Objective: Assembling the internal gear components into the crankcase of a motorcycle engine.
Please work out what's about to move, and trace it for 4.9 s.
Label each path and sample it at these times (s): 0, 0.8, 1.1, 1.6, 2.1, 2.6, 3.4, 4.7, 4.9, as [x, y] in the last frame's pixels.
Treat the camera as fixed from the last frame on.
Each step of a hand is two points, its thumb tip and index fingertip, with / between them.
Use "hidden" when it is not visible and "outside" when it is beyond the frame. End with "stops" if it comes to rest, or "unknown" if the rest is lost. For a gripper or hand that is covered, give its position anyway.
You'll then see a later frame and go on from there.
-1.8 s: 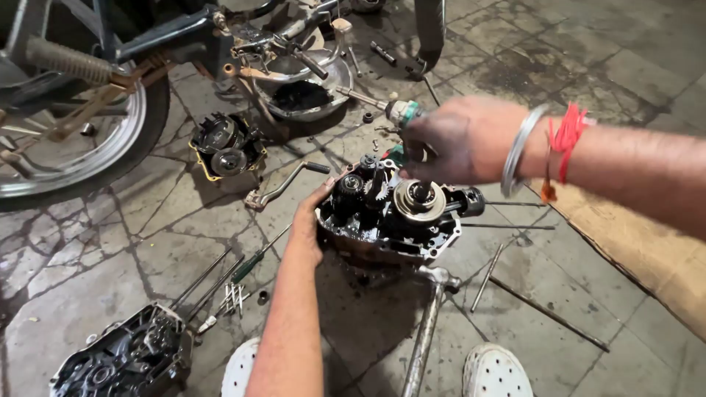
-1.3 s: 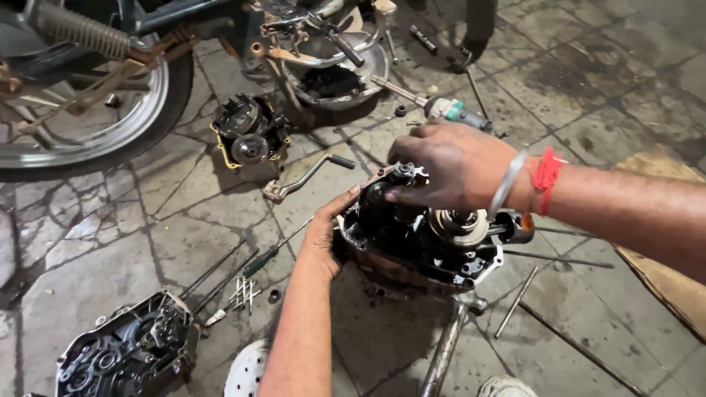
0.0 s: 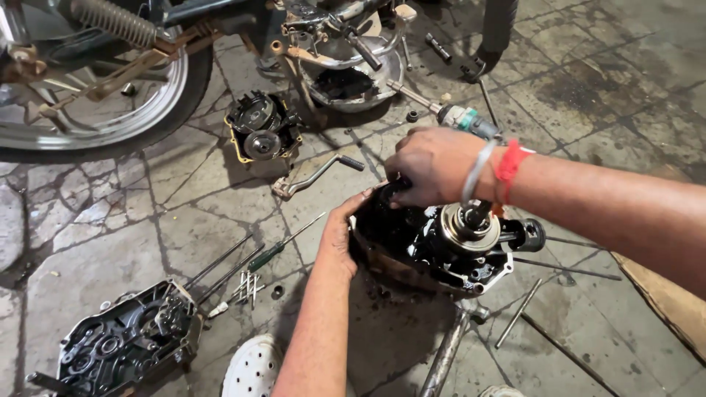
crankcase half with gears, crankshaft and piston: [430, 240] [426, 246] [428, 247] [447, 228] [437, 232] [429, 235] [447, 213] [442, 214] [442, 229]
left hand: [363, 193]/[378, 193] [362, 193]/[379, 189] [364, 193]/[383, 187] [386, 181]/[345, 181] [366, 184]/[358, 196] [338, 181]/[345, 184] [340, 172]/[361, 164] [437, 271]/[371, 229] [421, 240]/[351, 206]
right hand: [393, 201]/[399, 169] [393, 200]/[400, 193] [390, 196]/[403, 183] [623, 127]/[623, 148] [560, 228]/[528, 218] [541, 236]/[523, 227] [597, 244]/[567, 237] [593, 274]/[535, 269] [587, 282]/[523, 277]

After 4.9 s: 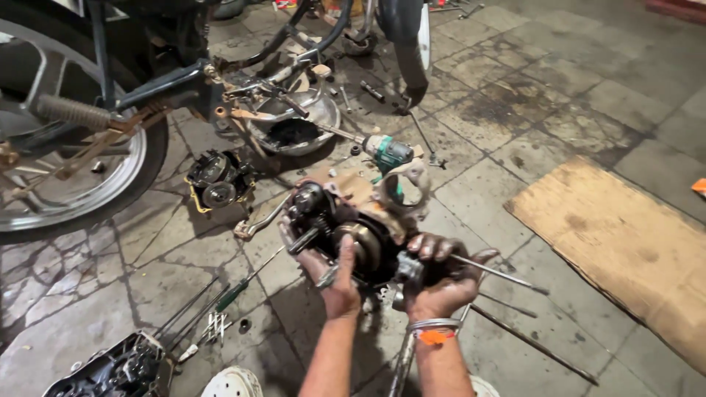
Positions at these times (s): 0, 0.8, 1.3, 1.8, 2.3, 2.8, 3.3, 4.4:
crankcase half with gears, crankshaft and piston: [359, 229] [325, 240] [318, 241] [319, 238] [327, 233] [324, 237] [319, 230] [308, 233]
steel ball-peen hammer: [405, 355] [405, 355] [405, 355] [405, 355] [405, 355] [405, 355] [405, 355] [425, 331]
left hand: [349, 244]/[286, 227] [291, 234]/[255, 216] [258, 188]/[274, 198] [276, 171]/[303, 174] [288, 164]/[297, 180] [283, 162]/[293, 189] [279, 160]/[296, 181] [291, 158]/[305, 182]
right hand: [496, 253]/[441, 259] [409, 306]/[366, 298] [396, 315]/[359, 305] [384, 324]/[345, 309] [366, 339]/[334, 316] [347, 363]/[357, 316] [320, 351]/[347, 329] [440, 292]/[418, 310]

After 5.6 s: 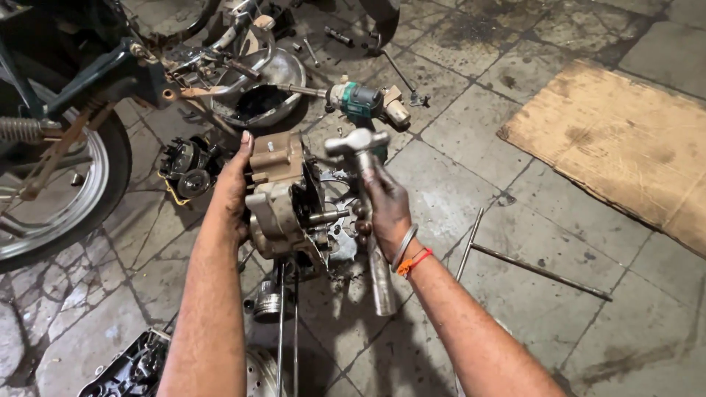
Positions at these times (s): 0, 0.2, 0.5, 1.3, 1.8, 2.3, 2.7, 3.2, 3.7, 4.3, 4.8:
crankcase half with gears, crankshaft and piston: [282, 204] [281, 207] [282, 207] [278, 204] [280, 205] [285, 204] [283, 204] [278, 198] [277, 200] [274, 199] [259, 199]
steel ball-peen hammer: [371, 215] [369, 221] [373, 217] [372, 216] [392, 278] [401, 311] [417, 302] [404, 300] [414, 298] [418, 297] [436, 280]
left hand: [247, 133]/[273, 149] [246, 134]/[275, 151] [246, 135]/[274, 149] [238, 134]/[265, 145] [243, 137]/[262, 152] [251, 137]/[260, 156] [250, 138]/[257, 158] [246, 132]/[258, 150] [247, 135]/[249, 155] [245, 137]/[242, 156] [234, 123]/[251, 135]
right hand: [368, 176]/[360, 168] [366, 182]/[357, 182] [373, 173]/[364, 182] [356, 182]/[351, 167] [405, 227]/[393, 242] [412, 252]/[395, 261] [435, 245]/[422, 260] [424, 248]/[411, 259] [430, 245]/[417, 261] [427, 242]/[418, 253] [416, 257]/[430, 255]

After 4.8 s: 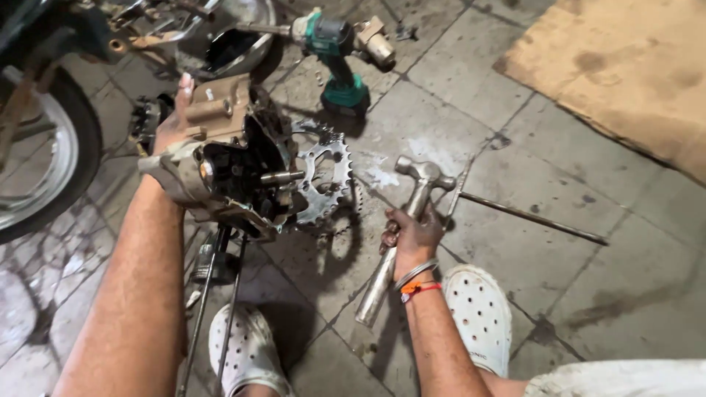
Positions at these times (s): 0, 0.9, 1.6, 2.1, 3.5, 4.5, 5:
crankcase half with gears, crankshaft and piston: [226, 163] [209, 184] [232, 177] [260, 155] [259, 164] [254, 164] [249, 166]
steel ball-peen hammer: [400, 234] [405, 228] [407, 223] [372, 266] [380, 265] [375, 261] [364, 266]
left hand: [183, 82]/[209, 95] [185, 124]/[200, 111] [217, 110]/[221, 112] [211, 82]/[220, 101] [207, 89]/[222, 108] [197, 87]/[207, 118] [190, 88]/[209, 115]
right hand: [389, 211]/[404, 208] [399, 209]/[410, 202] [388, 208]/[407, 192] [347, 249]/[364, 249] [357, 251]/[371, 245] [352, 248]/[360, 246] [339, 254]/[353, 246]

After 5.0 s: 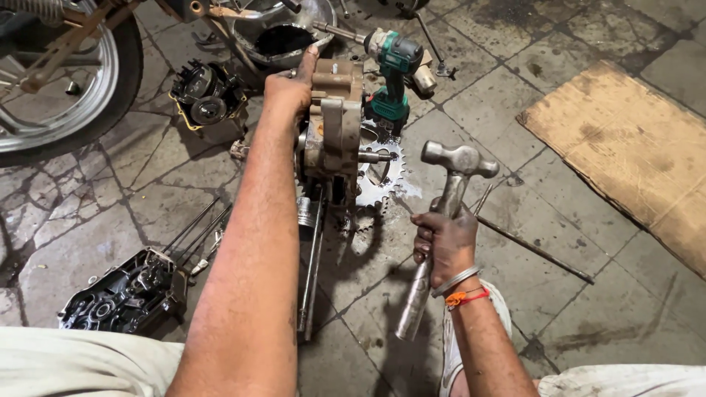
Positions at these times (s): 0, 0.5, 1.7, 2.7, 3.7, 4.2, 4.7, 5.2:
crankcase half with gears, crankshaft and piston: [331, 132] [330, 132] [345, 128] [343, 130] [346, 128] [347, 129] [356, 128] [367, 126]
steel ball-peen hammer: [438, 229] [450, 229] [431, 239] [431, 241] [427, 277] [408, 297] [417, 281] [417, 281]
left hand: [316, 51]/[307, 79] [316, 50]/[305, 78] [329, 47]/[314, 73] [327, 49]/[308, 74] [327, 48]/[320, 72] [328, 48]/[303, 74] [336, 50]/[323, 70] [332, 54]/[321, 76]
right hand: [417, 216]/[432, 212] [431, 214]/[445, 206] [419, 219]/[429, 214] [412, 223]/[424, 215] [418, 253]/[418, 259] [395, 274]/[406, 281] [348, 242]/[420, 174] [366, 209]/[384, 165]

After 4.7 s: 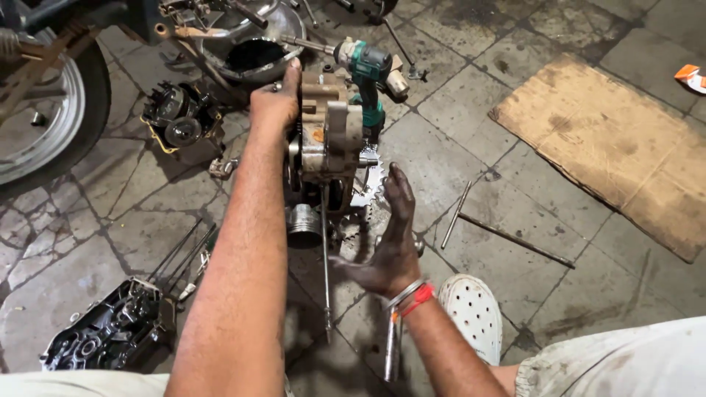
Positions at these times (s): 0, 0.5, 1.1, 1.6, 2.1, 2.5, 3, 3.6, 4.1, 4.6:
crankcase half with gears, crankshaft and piston: [327, 138] [333, 135] [344, 132] [350, 127] [351, 117] [349, 122] [346, 118] [354, 134] stops
left hand: [299, 63]/[289, 83] [295, 67]/[287, 88] [276, 94]/[276, 122] [261, 121]/[257, 146] [273, 114]/[284, 107] [274, 108]/[291, 112] [264, 85]/[281, 106] [278, 114]/[279, 145] [274, 125]/[273, 156] [260, 95]/[251, 103]
right hand: [324, 253]/[388, 180] [337, 219]/[353, 174] [409, 186]/[416, 154] [464, 138]/[435, 109] [486, 95]/[425, 86] [470, 93]/[424, 108] [426, 86]/[406, 80] [414, 100]/[397, 98] [411, 102]/[396, 101] [435, 91]/[425, 108]

